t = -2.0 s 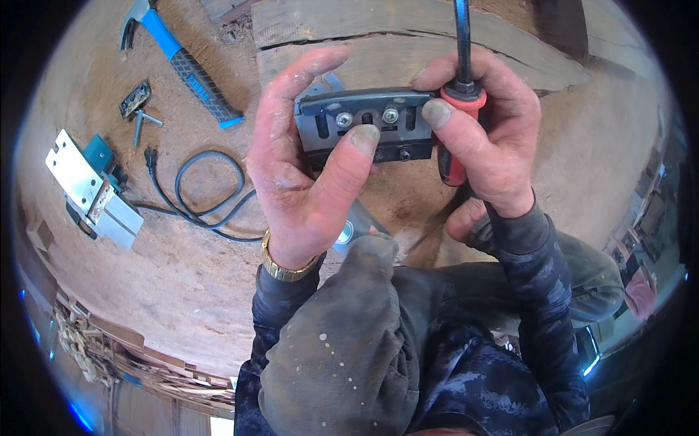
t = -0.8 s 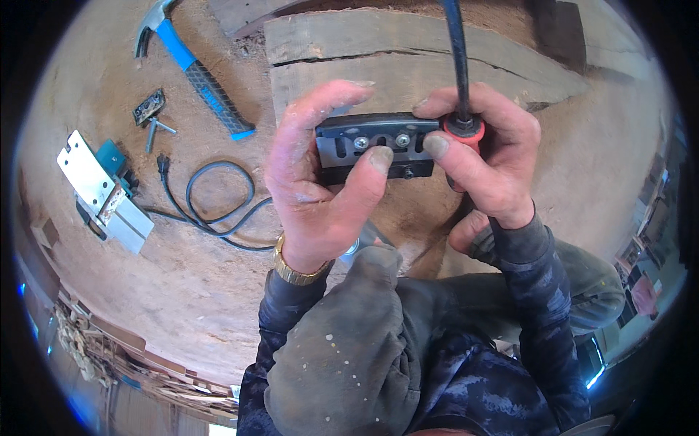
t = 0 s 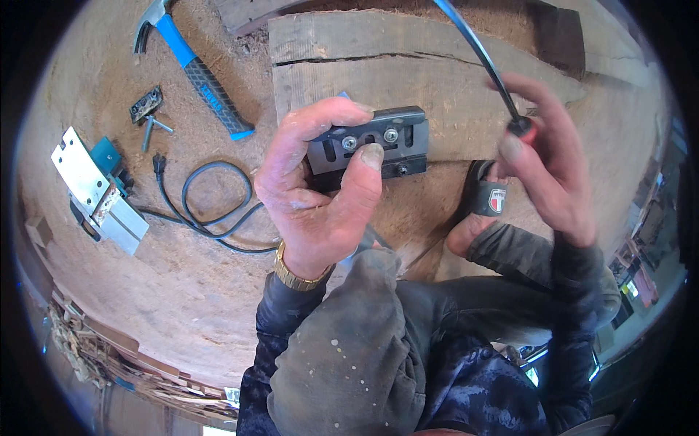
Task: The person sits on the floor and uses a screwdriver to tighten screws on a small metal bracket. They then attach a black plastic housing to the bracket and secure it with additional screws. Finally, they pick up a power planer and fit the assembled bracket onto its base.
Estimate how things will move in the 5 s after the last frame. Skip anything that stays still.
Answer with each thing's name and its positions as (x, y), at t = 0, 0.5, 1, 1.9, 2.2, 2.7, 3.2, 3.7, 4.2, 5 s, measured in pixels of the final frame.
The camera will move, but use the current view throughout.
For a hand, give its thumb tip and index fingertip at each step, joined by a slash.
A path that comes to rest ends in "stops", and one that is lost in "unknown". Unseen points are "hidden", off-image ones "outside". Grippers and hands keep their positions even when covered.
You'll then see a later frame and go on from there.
red-handled screwdriver: (517, 120) (539, 221) (545, 213) (555, 201) (552, 213) (544, 211) (540, 213) (546, 200) (533, 196) (527, 202)
black plastic blade-setting block: (368, 147) (337, 143) (331, 149) (348, 150) (362, 129) (359, 125) (357, 125) (360, 117) (351, 120) (345, 140)
slotted metal blade bracket with two screws: (368, 143) (337, 138) (331, 145) (347, 144) (371, 134) (367, 132) (364, 134) hidden hidden (348, 138)
left hand: (367, 158)/(351, 115) (335, 155)/(313, 115) (332, 160)/(310, 120) (352, 153)/(332, 122) (358, 154)/(358, 118) (351, 150)/(356, 118) (349, 150)/(356, 116) (350, 146)/(357, 115) (342, 150)/(347, 118) (341, 150)/(336, 115)
right hand: (510, 158)/(499, 103) (603, 275)/(613, 236) (610, 281)/(621, 240) (616, 285)/(630, 228) (604, 302)/(631, 247) (596, 289)/(625, 243) (603, 281)/(619, 234) (598, 266)/(623, 243) (581, 257)/(608, 225) (574, 276)/(602, 233)

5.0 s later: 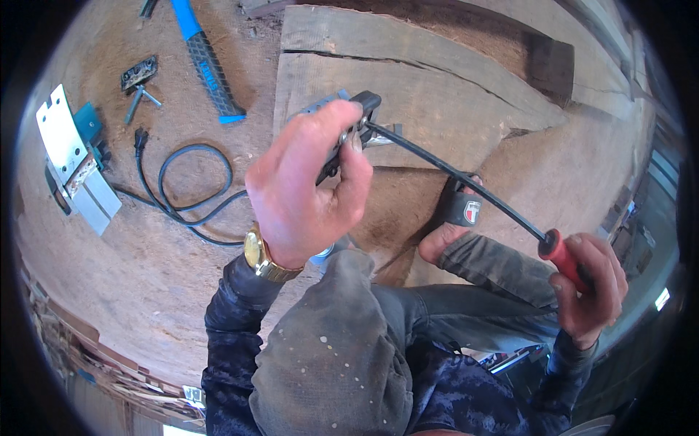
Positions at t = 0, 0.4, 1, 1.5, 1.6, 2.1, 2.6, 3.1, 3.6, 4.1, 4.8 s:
red-handled screwdriver: (509, 210) (513, 227) (518, 228) (505, 232) (500, 228) (499, 227) (495, 222) (490, 215) (481, 218) (477, 220) (509, 129)
black plastic blade-setting block: (352, 131) (338, 132) (351, 136) (367, 128) (367, 126) (373, 129) (364, 118) (344, 118) (346, 120) (346, 125) (300, 107)
slotted metal blade bracket with two screws: (355, 130) (343, 124) (353, 132) hidden hidden hidden (361, 128) (342, 122) (346, 126) (347, 129) (295, 95)
left hand: (343, 142)/(350, 105) (339, 135)/(338, 97) (355, 143)/(358, 106) (353, 152)/(371, 117) (354, 152)/(369, 117) (359, 152)/(377, 119) (355, 140)/(365, 106) (343, 131)/(347, 96) (335, 134)/(348, 101) (338, 146)/(345, 111) (287, 112)/(280, 79)
right hand: (552, 279)/(578, 241) (558, 302)/(589, 257) (559, 289)/(585, 258) (541, 291)/(576, 260) (538, 290)/(571, 261) (530, 286)/(565, 253) (537, 280)/(565, 257) (535, 276)/(560, 244) (512, 272)/(548, 245) (519, 268)/(533, 241) (530, 169)/(516, 150)

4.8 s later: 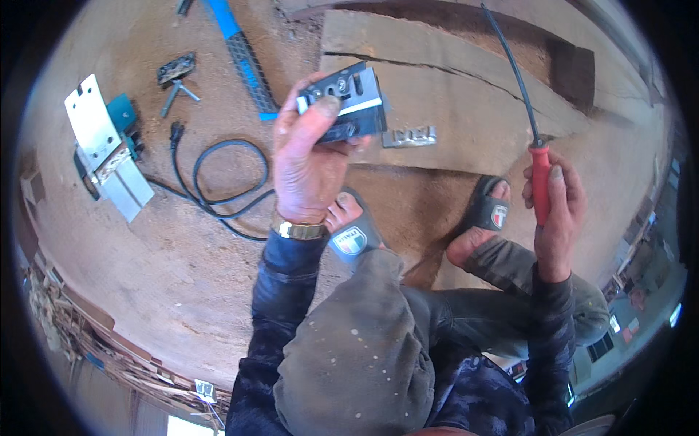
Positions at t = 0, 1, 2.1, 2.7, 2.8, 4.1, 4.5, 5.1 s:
red-handled screwdriver: (535, 133) (473, 117) (481, 158) (470, 126) (468, 125) (489, 199) (503, 213) (484, 242)
black plastic blade-setting block: (343, 106) (395, 136) (392, 153) (403, 143) (403, 146) (366, 116) (359, 118) (351, 146)
slotted metal blade bracket with two screws: (339, 95) (401, 126) (400, 150) (410, 140) (410, 143) (371, 111) (366, 113) (359, 141)
left hand: (331, 109)/(323, 79) (338, 109)/(385, 88) (316, 104)/(414, 121) (414, 145)/(398, 114) (420, 149)/(403, 117) (377, 124)/(328, 86) (370, 127)/(330, 82) (358, 160)/(341, 110)
right hand: (555, 171)/(542, 154) (423, 146)/(426, 117) (432, 174)/(433, 149) (440, 155)/(438, 137) (444, 155)/(440, 139) (530, 265)/(543, 221) (543, 270)/(560, 233) (518, 308)/(533, 261)

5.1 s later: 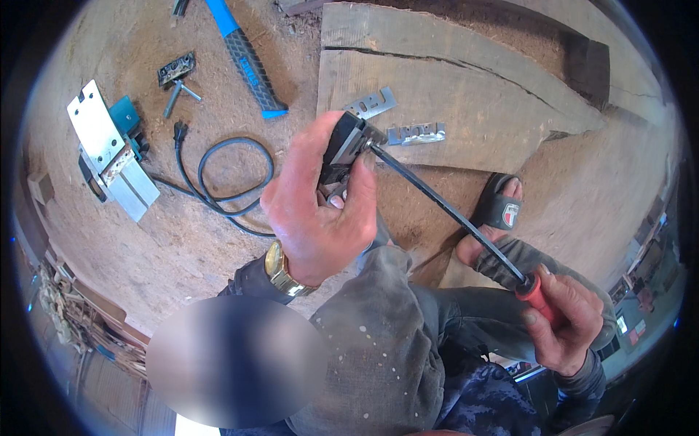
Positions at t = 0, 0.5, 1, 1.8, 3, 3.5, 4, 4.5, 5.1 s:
red-handled screwdriver: (491, 247) (507, 241) (504, 250) (509, 246) (495, 256) (483, 263) (488, 255) (488, 260) (539, 158)
black plastic blade-setting block: (349, 147) (342, 144) (361, 139) (354, 141) (351, 151) (334, 155) (369, 159) (362, 165) (330, 118)
slotted metal blade bracket with two screws: (358, 142) (350, 140) (367, 137) (361, 138) (361, 149) (345, 151) (377, 155) (371, 162) (333, 112)
left hand: (359, 162)/(337, 111) (350, 141)/(308, 103) (369, 138)/(318, 99) (365, 140)/(317, 100) (363, 159)/(324, 109) (352, 169)/(316, 115) (378, 169)/(360, 126) (370, 177)/(351, 133) (327, 119)/(305, 96)
right hand: (522, 317)/(541, 270) (532, 322)/(555, 275) (535, 314)/(556, 273) (543, 310)/(562, 270) (529, 326)/(546, 278) (535, 321)/(523, 287) (517, 311)/(533, 284) (525, 319)/(533, 289) (571, 214)/(573, 170)

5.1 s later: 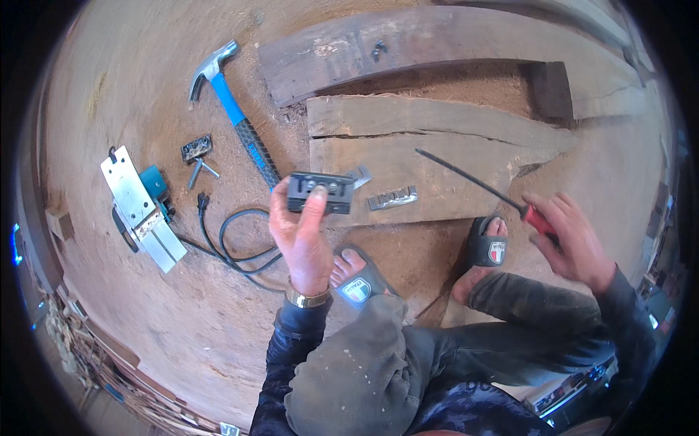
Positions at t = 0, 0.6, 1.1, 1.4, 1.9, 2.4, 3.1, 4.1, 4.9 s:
red-handled screwdriver: (502, 196) (463, 117) stops
black plastic blade-setting block: (320, 194) (338, 238) (315, 240) (308, 232) (328, 253) (302, 316) (243, 317) (235, 317) (310, 214)
slotted metal blade bracket with two screws: (322, 190) (340, 233) (320, 234) (316, 218) (332, 239) (303, 309) (258, 331) (238, 328) (299, 205)
shiny slotted planer blade: (392, 198) (392, 198) (392, 198) (392, 198) (392, 198) (392, 198) (393, 216) (352, 296) hidden
left hand: (317, 196)/(300, 178) (339, 239)/(325, 221) (313, 237)/(298, 218) (312, 219)/(301, 199) (320, 241)/(307, 224) (293, 311)/(283, 303) (250, 353)/(226, 320) (235, 336)/(217, 311) (297, 218)/(292, 194)
right hand: (541, 239)/(533, 199) (385, 53)/(369, 40) (439, 42)/(423, 37) (472, 81)/(463, 86) (440, 112)/(412, 109) (435, 89)/(419, 79) (401, 214)/(402, 195) (396, 281)/(392, 270) (321, 211)/(329, 199)

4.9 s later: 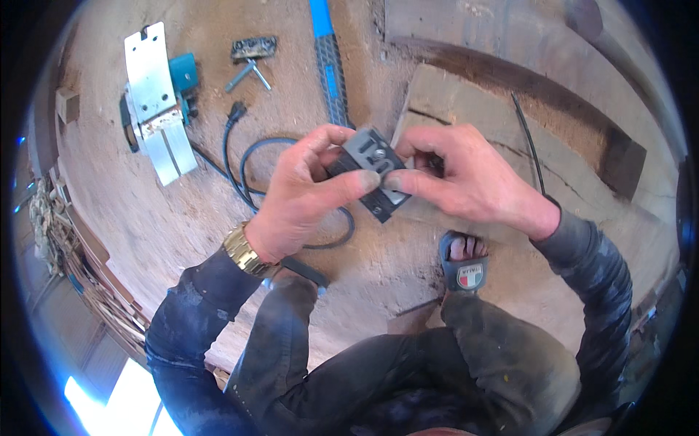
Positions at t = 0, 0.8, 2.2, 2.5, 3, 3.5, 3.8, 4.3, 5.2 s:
black plastic blade-setting block: (371, 174) (408, 129) stops
slotted metal blade bracket with two screws: (377, 163) (419, 131) (224, 23) (215, 35) (238, 91) hidden hidden hidden (234, 117)
teal power planer: (157, 104) (157, 104) (173, 138) (197, 153) (185, 161) (184, 155) (184, 161) (189, 156) (182, 147)
left hand: (372, 179)/(370, 146) (215, 122)/(202, 87) (168, 186)/(132, 151) (197, 198)/(177, 143) (150, 173)/(173, 153) (154, 178)/(168, 160) (157, 189)/(172, 168) (152, 175)/(179, 160) (149, 173)/(165, 156)
right hand: (404, 183)/(411, 169) (429, 149)/(442, 145) (236, 40)/(227, 59) (229, 40)/(220, 56) (170, 9)/(166, 23) (190, 1)/(182, 13) (198, 15)/(192, 27) (208, 28)/(208, 40) (240, 132)/(245, 133)

